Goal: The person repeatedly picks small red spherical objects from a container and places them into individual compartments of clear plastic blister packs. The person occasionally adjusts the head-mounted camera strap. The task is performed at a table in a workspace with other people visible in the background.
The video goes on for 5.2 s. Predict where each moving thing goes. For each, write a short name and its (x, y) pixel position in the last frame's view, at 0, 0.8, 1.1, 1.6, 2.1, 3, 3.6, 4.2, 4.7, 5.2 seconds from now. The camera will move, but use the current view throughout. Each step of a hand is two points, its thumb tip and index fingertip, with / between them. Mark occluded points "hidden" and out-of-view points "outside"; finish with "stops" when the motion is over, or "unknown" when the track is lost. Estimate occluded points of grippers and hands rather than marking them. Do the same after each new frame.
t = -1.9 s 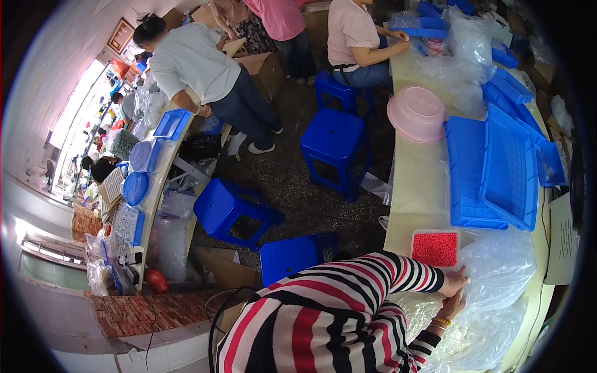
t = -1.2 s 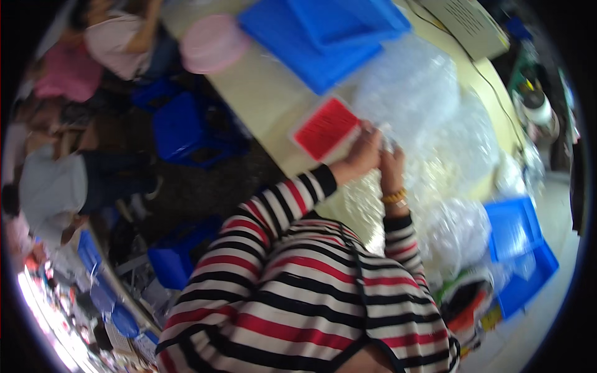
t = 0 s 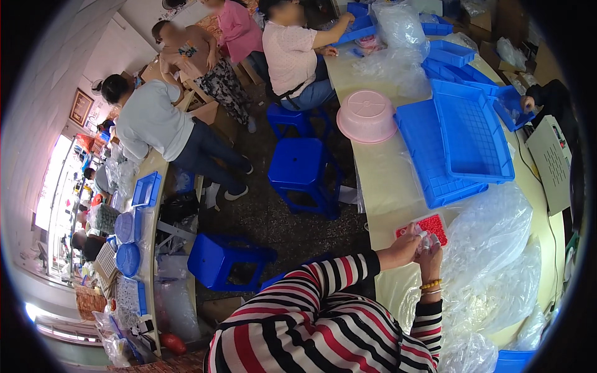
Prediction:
handful of clear plastic caps: (424, 239) (420, 240) (421, 239) (418, 236) (406, 227) stops
left hand: (422, 247)/(423, 234) (414, 248)/(417, 243) (414, 245)/(420, 242) (408, 247)/(427, 239) (415, 257)/(417, 254) (418, 251)/(425, 248) (421, 249)/(421, 244) (419, 243)/(419, 240) (416, 235)/(420, 229) (411, 223)/(415, 218)
right hand: (423, 243)/(428, 235) (420, 248)/(421, 243) (422, 249)/(420, 244) (435, 265)/(431, 261) (429, 278)/(424, 276) (441, 285)/(441, 280) (460, 270)/(467, 268) (442, 277)/(449, 273) (443, 272)/(451, 268) (405, 246)/(413, 239)

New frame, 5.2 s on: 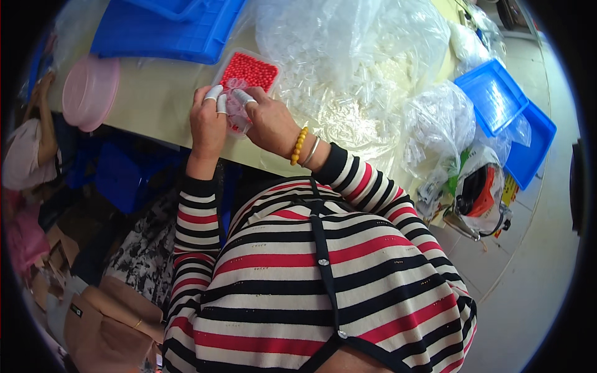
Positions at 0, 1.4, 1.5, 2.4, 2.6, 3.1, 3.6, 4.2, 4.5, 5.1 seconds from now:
small clear plastic tube: hidden hidden hidden hidden hidden hidden (347, 131) (340, 136) (339, 138) (338, 152)
left hand: (224, 95)/(222, 85) (273, 107)/(279, 88) (259, 110)/(261, 91) (249, 91)/(252, 79) (252, 99)/(258, 90) (247, 88)/(244, 82) (257, 86)/(253, 76) (256, 84)/(256, 76) (253, 85)/(254, 76) (252, 90)/(252, 86)
right hand: (247, 117)/(246, 102) (281, 110)/(278, 96) (269, 115)/(264, 100) (271, 104)/(277, 97) (334, 110)/(336, 113) (347, 116)/(356, 113) (343, 136)/(348, 131) (337, 140)/(343, 139) (336, 142)/(341, 141) (338, 141)/(338, 143)

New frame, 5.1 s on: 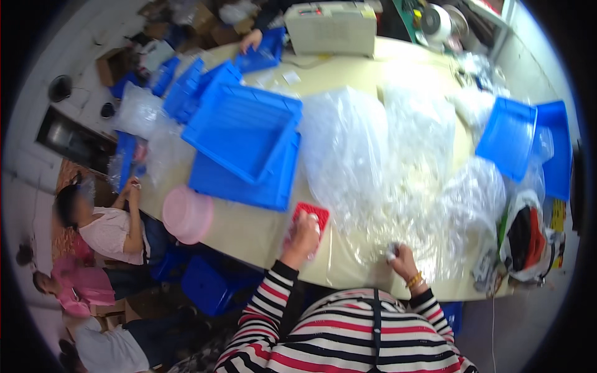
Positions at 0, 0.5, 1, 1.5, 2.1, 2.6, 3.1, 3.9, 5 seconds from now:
small clear plastic tube: (391, 251) (397, 225) (397, 230) (394, 231) (388, 234) (375, 237) (387, 240) hidden hidden
small clear plastic tube: hidden hidden hidden hidden hidden hidden hidden (414, 211) (410, 232)
left hand: (312, 213)/(311, 210) (316, 204)/(314, 196) (336, 210)/(334, 204) (380, 235)/(385, 225) (376, 241)/(387, 231) (371, 243)/(376, 240) (370, 244)/(375, 242) (301, 201)/(302, 200) (313, 204)/(316, 197)
right hand: (389, 241)/(391, 243) (391, 237)/(395, 233) (395, 236)/(399, 233) (391, 235)/(399, 237) (390, 244)/(390, 244) (377, 247)/(379, 247) (383, 248)/(382, 247) (416, 217)/(421, 220) (406, 235)/(411, 226)

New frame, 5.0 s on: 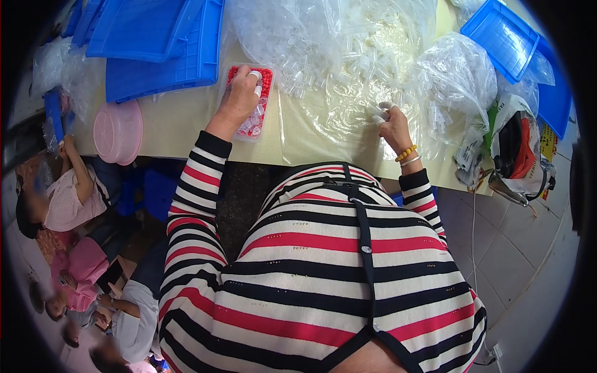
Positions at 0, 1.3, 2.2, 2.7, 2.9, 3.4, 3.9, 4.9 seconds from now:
small clear plastic tube: (381, 113) (353, 113) (338, 117) (434, 111) hidden hidden hidden hidden
small clear plastic tube: hidden hidden hidden hidden hidden (394, 109) (386, 113) (345, 112)
left hand: (256, 85)/(259, 76) (338, 117)/(340, 110) (329, 120)/(337, 117) (255, 99)/(254, 89) (256, 98)/(256, 89) (247, 90)/(245, 88) (254, 87)/(252, 81) (333, 115)/(338, 109)
right hand: (375, 115)/(380, 106) (354, 118)/(357, 110) (345, 127)/(343, 127) (437, 112)/(441, 114) (399, 107)/(407, 109) (392, 111)/(399, 113) (385, 116)/(391, 116) (350, 119)/(357, 118)

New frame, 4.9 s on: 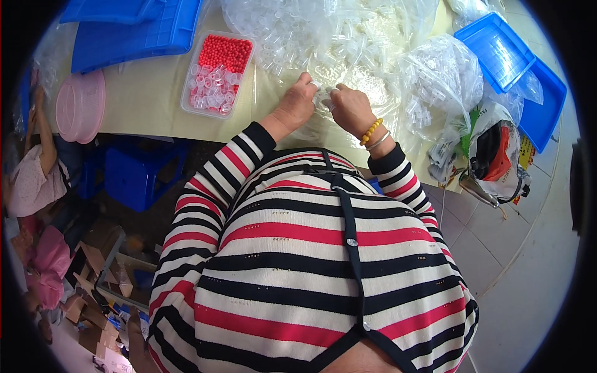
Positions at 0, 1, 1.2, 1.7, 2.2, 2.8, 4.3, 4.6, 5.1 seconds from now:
small clear plastic tube: (322, 95) (441, 99) hidden hidden hidden hidden hidden hidden hidden
small clear plastic tube: hidden hidden hidden hidden (356, 75) (345, 94) (419, 95) hidden hidden
left hand: (309, 98)/(314, 92) (227, 67)/(219, 73) (228, 72)/(219, 79) (220, 79)/(222, 75) (232, 62)/(234, 52) (287, 76)/(290, 67) (223, 86)/(234, 72) (227, 80)/(227, 68) (232, 69)/(232, 60)
right hand: (327, 103)/(335, 102) (422, 105)/(426, 107) (407, 93)/(411, 98) (349, 66)/(356, 64) (350, 85)/(355, 81) (344, 98)/(348, 89) (422, 103)/(424, 99) (355, 66)/(357, 65) (347, 92)/(342, 96)

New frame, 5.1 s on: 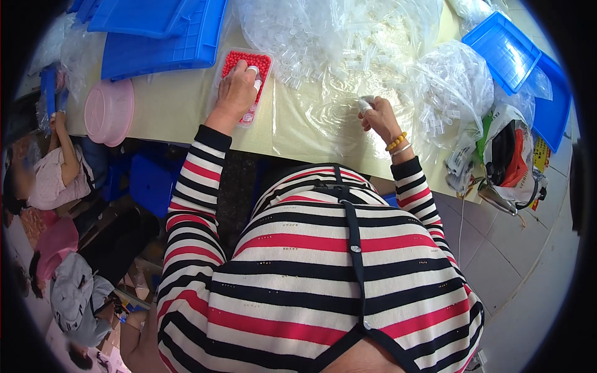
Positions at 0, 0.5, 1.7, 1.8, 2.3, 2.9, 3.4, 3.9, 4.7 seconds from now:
small clear plastic tube: (364, 104) (357, 111) (341, 106) (339, 106) (364, 105) hidden hidden hidden hidden
small clear plastic tube: hidden hidden hidden hidden hidden hidden (391, 104) (375, 113) (373, 111)
left hand: (255, 81)/(254, 73) (257, 75)/(249, 74) (327, 115)/(329, 112) (326, 115)/(329, 113) (322, 114)/(332, 104) (245, 91)/(252, 85) (246, 88)/(243, 84) (248, 82)/(242, 80) (256, 80)/(253, 71)
right hand: (363, 103)/(359, 108) (357, 115)/(353, 113) (346, 117)/(348, 117) (348, 118)/(349, 119) (359, 116)/(358, 115) (405, 106)/(405, 106) (391, 107)/(390, 105) (372, 117)/(371, 116) (372, 117)/(367, 114)

